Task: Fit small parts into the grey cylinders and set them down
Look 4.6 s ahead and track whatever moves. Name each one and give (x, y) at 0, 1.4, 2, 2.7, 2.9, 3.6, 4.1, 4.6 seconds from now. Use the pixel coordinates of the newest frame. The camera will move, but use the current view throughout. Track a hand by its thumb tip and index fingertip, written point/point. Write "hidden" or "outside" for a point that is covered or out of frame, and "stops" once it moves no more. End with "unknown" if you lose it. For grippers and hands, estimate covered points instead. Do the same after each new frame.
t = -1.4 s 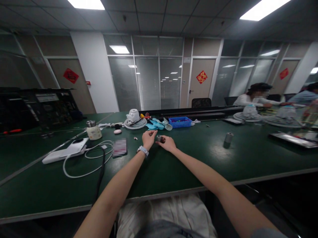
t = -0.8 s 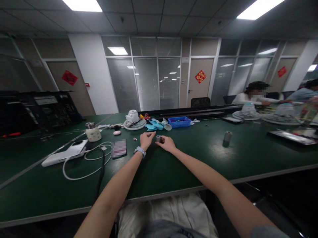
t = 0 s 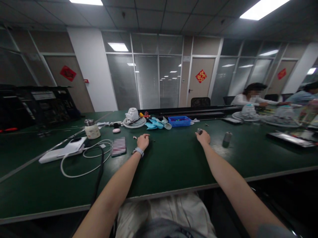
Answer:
grey metal cylinder: (200, 132) (201, 132) (201, 132) (202, 132) (188, 132) (161, 139) (159, 138) (200, 128)
tiny dark part: (153, 141) (186, 124) (201, 126) hidden hidden hidden hidden hidden
left hand: (147, 136)/(149, 136) (146, 137)/(147, 135) (146, 137)/(147, 136) (147, 137)/(148, 136) (148, 136)/(148, 135) (159, 133)/(158, 133) (154, 140)/(152, 140) (150, 136)/(150, 136)
right hand: (196, 133)/(200, 131) (187, 127)/(184, 124) (203, 128)/(201, 125) (197, 133)/(202, 133) (184, 132)/(187, 132) (157, 141)/(159, 137) (156, 141)/(159, 137) (192, 128)/(196, 128)

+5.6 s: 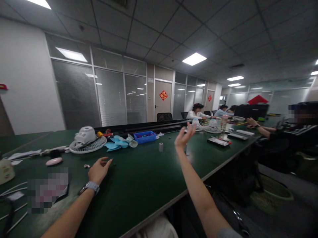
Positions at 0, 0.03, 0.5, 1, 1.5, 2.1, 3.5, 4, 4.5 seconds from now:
grey metal cylinder: (161, 147) (161, 147) (161, 147) (162, 145) (151, 148) (130, 158) (128, 159) (160, 144) (160, 146)
left hand: (111, 158)/(106, 158) (110, 158)/(106, 158) (118, 163)/(117, 160) (115, 162)/(114, 159) (112, 161)/(109, 159) (125, 154)/(121, 150) (126, 157)/(122, 149) (115, 161)/(113, 160) (111, 163)/(110, 161)
right hand: (181, 129)/(184, 122) (174, 129)/(178, 123) (157, 147)/(161, 139) (158, 148)/(160, 143) (145, 153)/(147, 146) (125, 166)/(126, 157) (127, 164)/(128, 156) (158, 148)/(161, 144) (157, 148)/(160, 145)

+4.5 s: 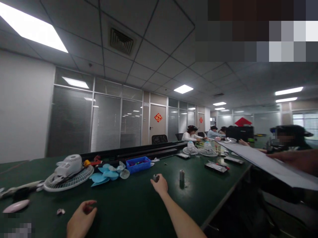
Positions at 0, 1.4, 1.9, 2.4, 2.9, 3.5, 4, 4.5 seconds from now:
grey metal cylinder: (156, 178) (114, 199) (160, 171) (164, 173) (164, 173) (164, 173) (164, 173) hidden
tiny dark part: hidden hidden hidden (101, 208) (100, 205) (99, 206) (165, 163) (166, 167)
left hand: (96, 204)/(95, 202) (100, 206)/(98, 208) (99, 201)/(95, 200) (88, 197)/(87, 201) (88, 197)/(86, 201) (89, 198)/(87, 200) stops
right hand: (153, 179)/(156, 175) (105, 208)/(112, 197) (158, 170)/(161, 168) (162, 173)/(166, 166) (98, 209)/(99, 201) (99, 207)/(96, 206) (166, 166)/(164, 164) (167, 168)/(165, 168)

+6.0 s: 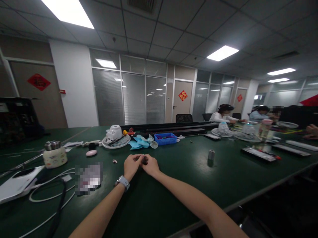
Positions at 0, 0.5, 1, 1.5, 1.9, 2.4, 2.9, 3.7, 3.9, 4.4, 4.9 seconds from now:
grey metal cylinder: (144, 160) (144, 159) (145, 157) (155, 156) (156, 157) (151, 158) (146, 161) (147, 162) (146, 162) (146, 162) (178, 145)
left hand: (143, 155)/(142, 155) (136, 162)/(134, 162) (138, 164)/(136, 164) (138, 165)/(136, 164) (138, 165)/(136, 165) (138, 162)/(136, 163) (137, 158)/(136, 160) (143, 157)/(144, 157) (144, 158)/(144, 157) (144, 159)/(145, 157) (130, 159)/(131, 159)
right hand: (140, 163)/(142, 157) (139, 163)/(142, 157) (141, 161)/(143, 155) (151, 159)/(153, 154) (152, 159)/(154, 154) (147, 162)/(149, 156) (143, 165)/(144, 158) (143, 166)/(143, 159) (143, 166)/(143, 158) (143, 166)/(142, 159) (176, 147)/(178, 143)

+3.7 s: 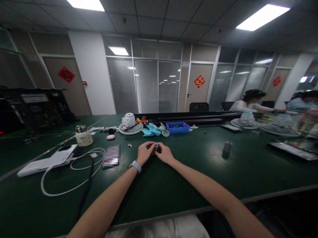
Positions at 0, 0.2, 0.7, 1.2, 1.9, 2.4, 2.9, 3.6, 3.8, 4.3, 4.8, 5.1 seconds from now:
grey metal cylinder: (158, 148) (157, 148) (158, 149) (191, 135) (203, 140) (157, 142) (158, 145) (155, 145) (157, 144) (210, 137) stops
left hand: (155, 144)/(155, 144) (155, 144)/(156, 144) (156, 145)/(156, 144) (143, 144)/(144, 144) (142, 146)/(143, 146) (149, 145)/(149, 144) (155, 142)/(155, 142) (148, 150)/(148, 150) (146, 147)/(145, 146) (143, 146)/(143, 146) (137, 145)/(137, 144) (138, 145)/(138, 144)
right hand: (155, 152)/(155, 145) (155, 152)/(155, 145) (154, 152)/(154, 145) (188, 137)/(190, 133) (198, 139)/(202, 138) (154, 145)/(155, 142) (153, 149)/(154, 143) (152, 149)/(154, 145) (154, 147)/(155, 142) (208, 138)/(212, 138) (148, 150)/(149, 147) (153, 145)/(153, 145)

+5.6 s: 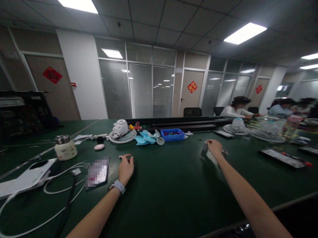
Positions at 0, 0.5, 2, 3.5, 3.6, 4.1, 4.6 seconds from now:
grey metal cylinder: (205, 147) (205, 147) (152, 157) (203, 147) stops
tiny dark part: (207, 141) (207, 141) hidden (142, 162) (142, 162) (145, 158) (202, 141)
left hand: (132, 156)/(130, 156) (132, 157)/(130, 155) (150, 151)/(149, 151) (130, 159)/(134, 162) stops
right hand: (208, 142)/(207, 142) (208, 141)/(208, 142) (147, 161)/(148, 154) (197, 145)/(204, 140) (182, 147)/(184, 140) (147, 156)/(147, 156) (203, 142)/(203, 142)

